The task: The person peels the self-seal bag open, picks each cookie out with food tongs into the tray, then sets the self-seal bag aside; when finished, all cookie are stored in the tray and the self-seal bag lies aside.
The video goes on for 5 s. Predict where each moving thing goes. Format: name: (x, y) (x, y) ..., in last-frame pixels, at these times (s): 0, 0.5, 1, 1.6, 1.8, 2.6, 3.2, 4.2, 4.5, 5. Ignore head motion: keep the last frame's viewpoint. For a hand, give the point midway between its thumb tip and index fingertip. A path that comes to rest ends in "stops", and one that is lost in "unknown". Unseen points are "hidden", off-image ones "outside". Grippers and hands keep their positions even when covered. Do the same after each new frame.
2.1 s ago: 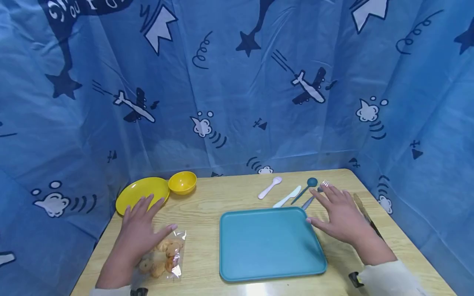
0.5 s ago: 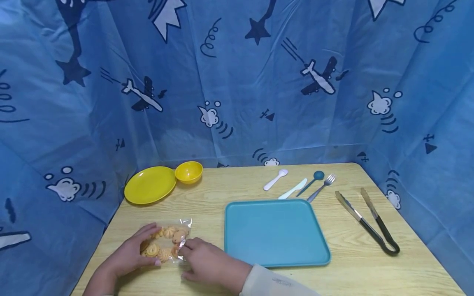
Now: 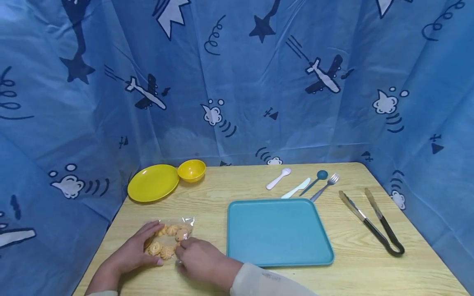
right hand: (184, 254) (188, 249) (198, 248) (186, 237) (189, 240) (199, 235) (191, 227) (200, 222) (196, 236) (198, 239)

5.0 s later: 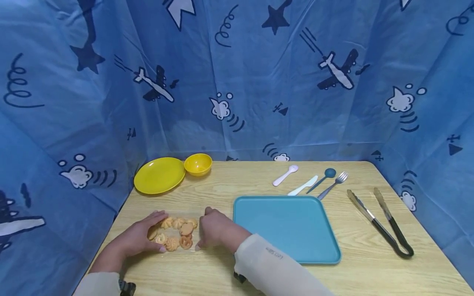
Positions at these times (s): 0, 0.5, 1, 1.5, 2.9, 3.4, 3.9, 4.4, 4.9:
left hand: (172, 225) (167, 222) (168, 224) (167, 225) (166, 219) (166, 215) stops
right hand: (203, 234) (204, 234) (204, 236) (203, 233) (203, 231) (201, 225) (213, 218) (277, 203) (358, 199)

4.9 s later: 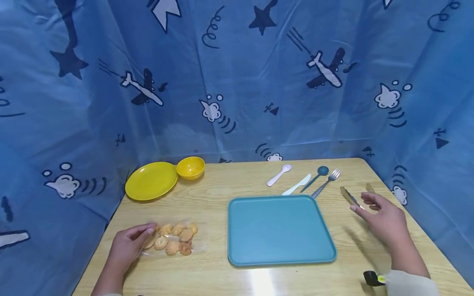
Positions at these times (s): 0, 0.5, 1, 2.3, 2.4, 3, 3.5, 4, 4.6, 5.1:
metal tongs with black handles: (358, 202) (380, 215) (378, 213) (268, 218) (261, 221) (229, 230) (217, 230) (215, 229) (223, 229) (224, 229)
right hand: (350, 196) (373, 208) (370, 211) (272, 214) (264, 218) (234, 228) (220, 228) (219, 228) (226, 228) (228, 228)

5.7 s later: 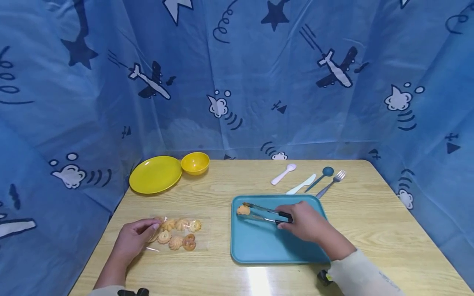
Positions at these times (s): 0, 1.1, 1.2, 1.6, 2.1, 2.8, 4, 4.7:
metal tongs with black handles: (277, 217) (238, 225) (234, 224) (228, 224) (228, 224) (230, 224) (293, 220) (277, 220)
pale yellow swirl cookie: (195, 225) (195, 225) (195, 225) (195, 225) (196, 224) (198, 224) (258, 211) (259, 213)
right hand: (274, 215) (239, 223) (234, 222) (227, 222) (227, 222) (229, 221) (289, 218) (275, 219)

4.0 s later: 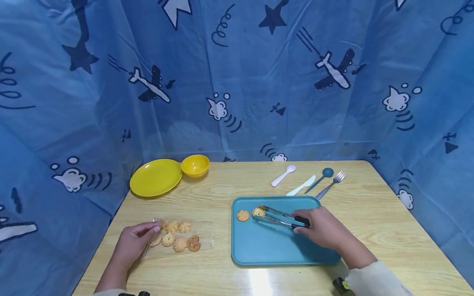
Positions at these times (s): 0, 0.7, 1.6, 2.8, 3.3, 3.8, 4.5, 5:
metal tongs with black handles: (293, 221) (277, 222) (217, 227) (219, 225) (231, 225) (287, 218) (309, 223) (280, 224)
golden flower-shaped cookie: (185, 227) (185, 227) (185, 227) (188, 224) (199, 221) (250, 208) (274, 213) (275, 213)
right hand: (289, 219) (275, 220) (217, 225) (219, 223) (230, 221) (283, 216) (306, 221) (277, 221)

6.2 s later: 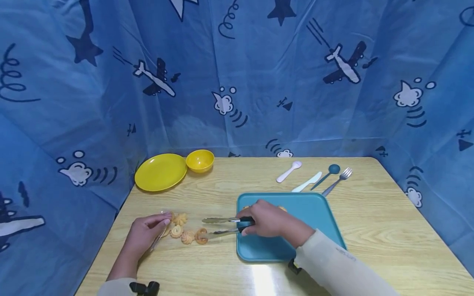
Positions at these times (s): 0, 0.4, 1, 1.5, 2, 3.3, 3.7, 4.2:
metal tongs with black handles: (239, 225) (237, 223) (236, 224) (236, 224) (242, 223) (325, 216) (336, 220) (333, 222)
browned pretzel-shaped cookie: (201, 236) (200, 233) (200, 232) (211, 227) (211, 225) (288, 203) (298, 207) (297, 213)
right hand: (238, 222) (236, 220) (236, 222) (235, 222) (242, 222) (319, 213) (331, 217) (328, 218)

